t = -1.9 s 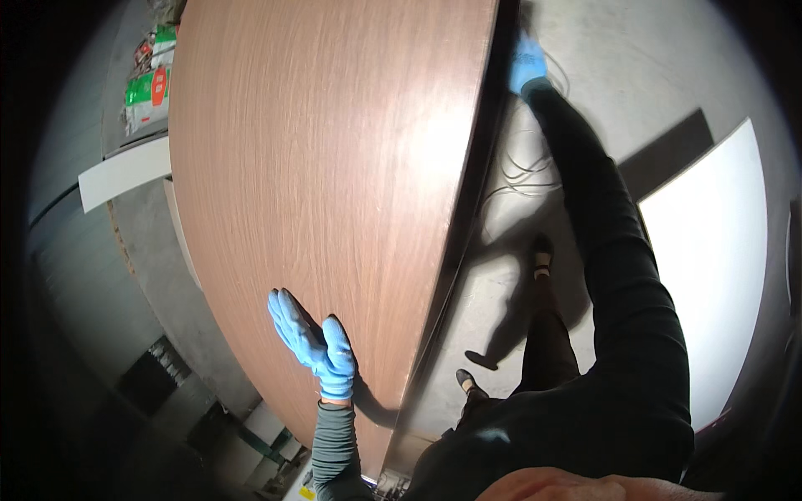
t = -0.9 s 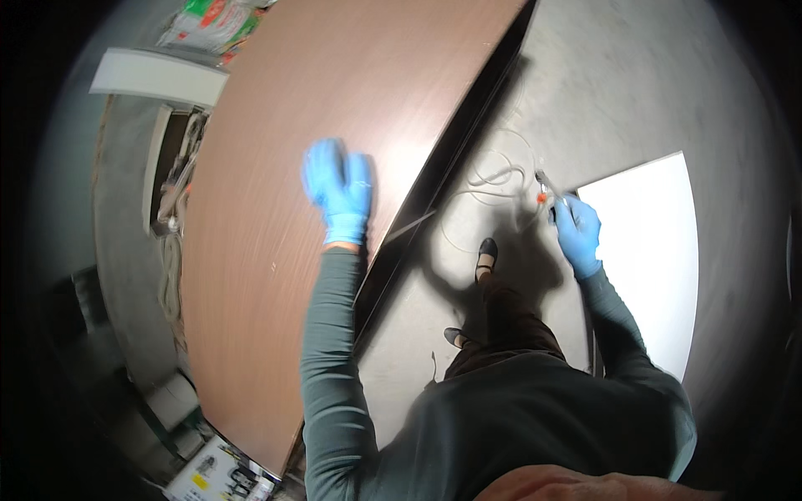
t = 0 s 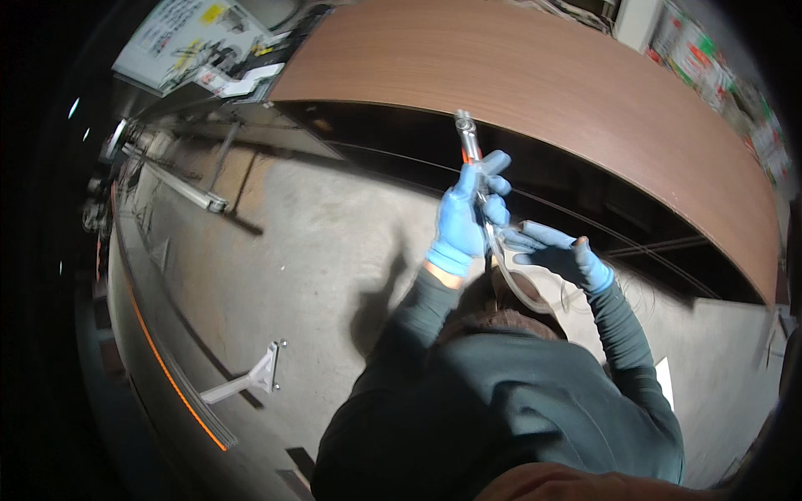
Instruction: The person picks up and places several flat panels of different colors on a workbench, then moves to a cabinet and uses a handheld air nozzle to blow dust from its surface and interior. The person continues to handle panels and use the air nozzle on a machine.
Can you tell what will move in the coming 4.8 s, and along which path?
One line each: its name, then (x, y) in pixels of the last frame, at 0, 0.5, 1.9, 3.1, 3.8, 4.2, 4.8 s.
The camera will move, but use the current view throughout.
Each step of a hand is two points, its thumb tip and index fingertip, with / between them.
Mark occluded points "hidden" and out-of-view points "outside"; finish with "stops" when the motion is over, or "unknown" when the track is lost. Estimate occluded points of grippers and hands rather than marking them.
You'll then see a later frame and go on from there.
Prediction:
air blow gun with orange trigger and hose: (470, 144) (461, 127) (346, 71) (352, 54) stops
left hand: (477, 162)/(507, 158) (470, 135)/(482, 145) (215, 200)/(203, 214) stops
right hand: (573, 245)/(524, 221) (485, 137)/(459, 139) (346, 76)/(350, 75) (348, 57)/(348, 65) stops

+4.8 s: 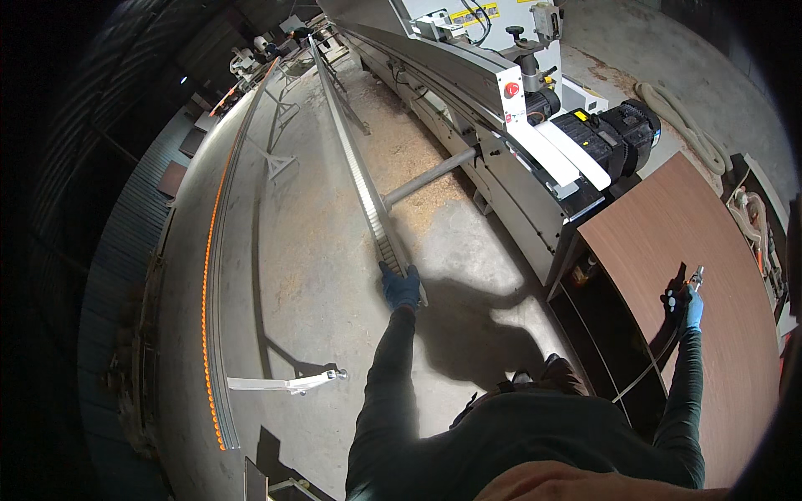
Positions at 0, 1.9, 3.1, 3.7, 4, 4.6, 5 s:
air blow gun with orange trigger and hose: (694, 282) (696, 283) (749, 418) (767, 378) (766, 378) (763, 387) (763, 387)
left hand: (412, 267)/(378, 262) (408, 266)/(376, 262) (644, 304)/(641, 269) (673, 319)/(676, 293) (673, 318)/(671, 290) (662, 309)/(655, 315) (527, 364)/(528, 370)
right hand: (688, 282)/(682, 290) (679, 286)/(684, 287) (745, 421)/(743, 426) (763, 382)/(763, 389) (760, 378)/(767, 379) (707, 307)/(723, 301) (710, 295)/(719, 301)

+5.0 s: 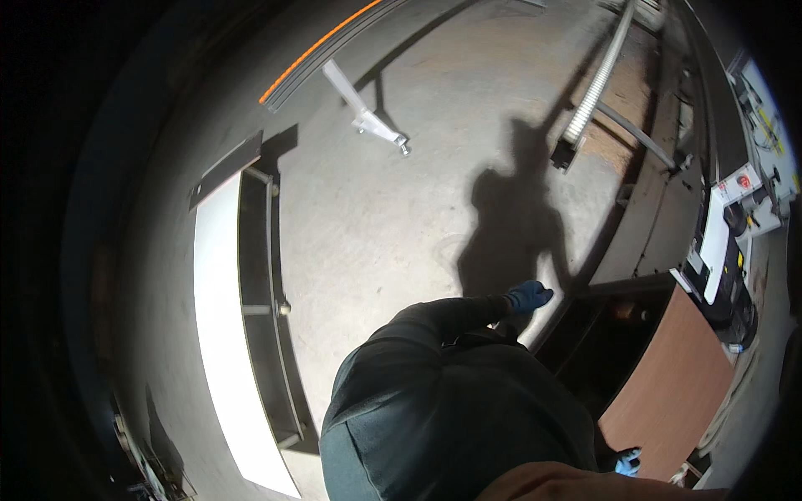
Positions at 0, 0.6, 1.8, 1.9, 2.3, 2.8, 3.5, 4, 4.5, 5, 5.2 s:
air blow gun with orange trigger and hose: outside outside outside outside outside outside (606, 472) (563, 430) (524, 374) (552, 341) (576, 334)
left hand: (552, 296)/(544, 301) (436, 321)/(429, 328) (453, 320)/(455, 320) (465, 333)/(463, 327) (495, 359)/(493, 352) (469, 356)/(466, 352) (611, 425)/(617, 430) (587, 399)/(594, 400) (546, 336)/(561, 346) (529, 277)/(543, 297) (543, 294)/(553, 299)
right hand: (642, 448)/(635, 462) (646, 440)/(639, 453) outside outside outside outside (596, 476)/(583, 473) (555, 439)/(553, 420) (525, 373)/(506, 363) (552, 344)/(537, 334) (574, 336)/(556, 326)

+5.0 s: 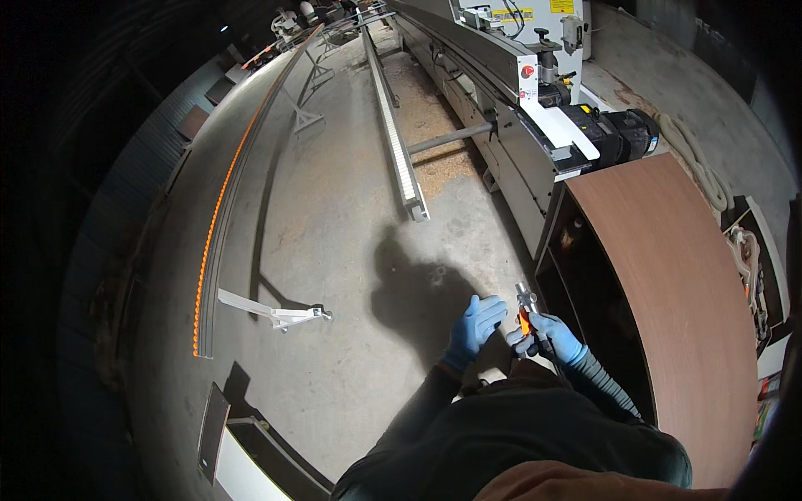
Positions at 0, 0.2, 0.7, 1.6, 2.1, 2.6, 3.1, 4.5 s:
air blow gun with orange trigger and hose: (526, 311) (534, 289) (542, 258) (545, 243) (541, 242) (657, 228) (724, 310) (661, 251)
left hand: (474, 299)/(498, 300) (494, 297)/(506, 292) (501, 288)/(506, 284) (489, 265)/(499, 265) (486, 270)/(497, 273) (495, 275)/(503, 275) (515, 274)/(518, 275) (526, 264)/(527, 269)
right hand: (532, 312)/(517, 321) (539, 292)/(522, 302) (546, 269)/(533, 278) (549, 249)/(538, 257) (547, 250)/(534, 259) (653, 234)/(649, 247) (717, 307)/(724, 310) (660, 259)/(652, 253)

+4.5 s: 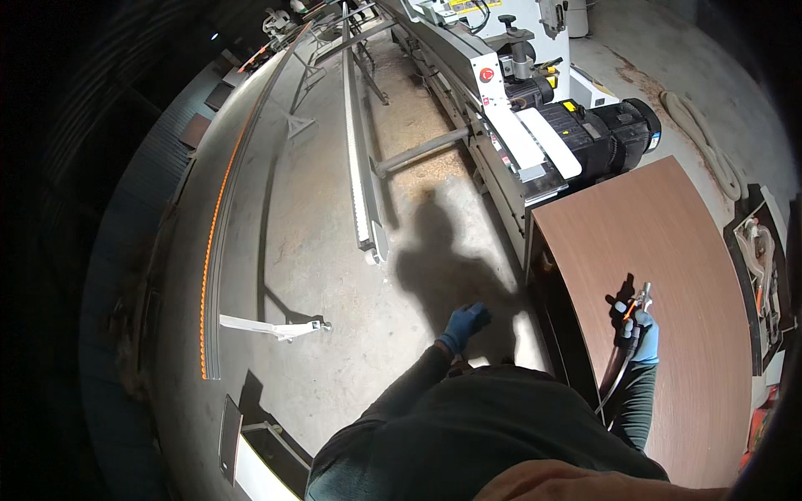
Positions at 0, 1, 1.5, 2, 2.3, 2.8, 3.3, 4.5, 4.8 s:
air blow gun with orange trigger and hose: (639, 307) (533, 281) (484, 258) (456, 257) (459, 251) (461, 242) (453, 203) (356, 167) (434, 111)
left hand: (484, 308)/(489, 309) (453, 273)/(459, 270) (464, 252)/(477, 236) (450, 221)/(464, 240) (439, 215)/(460, 221) (406, 176)/(424, 177) (379, 186)/(392, 182) (336, 227)/(339, 225) (328, 235)/(332, 232)
right hand: (639, 311)/(632, 302) (527, 288)/(521, 287) (485, 261)/(476, 274) (465, 252)/(452, 267) (467, 245)/(454, 264) (465, 242)/(455, 253) (463, 191)/(446, 209) (349, 164)/(352, 170) (434, 101)/(425, 104)

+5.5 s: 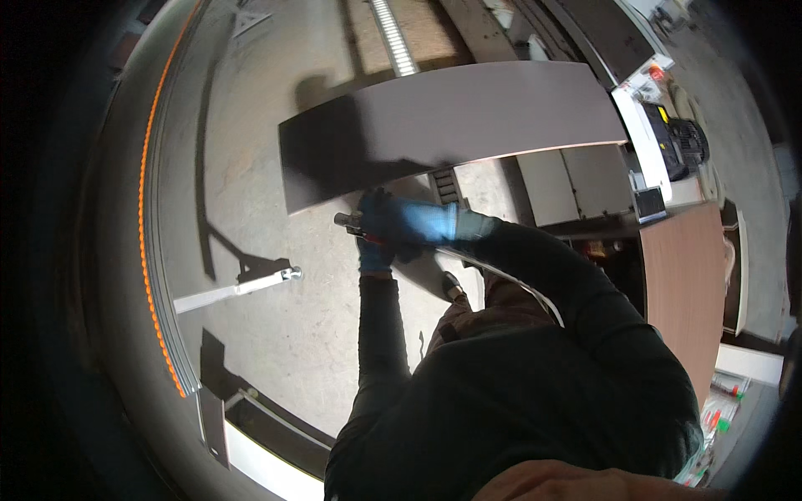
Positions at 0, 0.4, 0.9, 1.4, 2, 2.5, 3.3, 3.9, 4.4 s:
air blow gun with orange trigger and hose: (360, 229) (601, 214) (612, 216) (610, 285) (344, 432) (266, 441) (257, 438) hidden hidden
long dark grey-brown panel: (451, 120) (503, 170) (573, 212) (424, 341) outside (236, 497) (226, 462) (215, 461) (216, 457)
left hand: (364, 202)/(381, 189) (378, 216)/(394, 197) (400, 238)/(408, 224) (397, 394)/(405, 396) outside (275, 495)/(271, 490) (256, 467)/(258, 464) (235, 425)/(225, 428) (235, 424)/(224, 429)
right hand: (366, 226)/(372, 231) (598, 199)/(586, 206) (604, 220)/(595, 213) (591, 305)/(580, 289) (356, 443)/(356, 438) (269, 451)/(273, 444) (259, 445)/(262, 440) (230, 431)/(231, 427) (218, 412)/(222, 409)

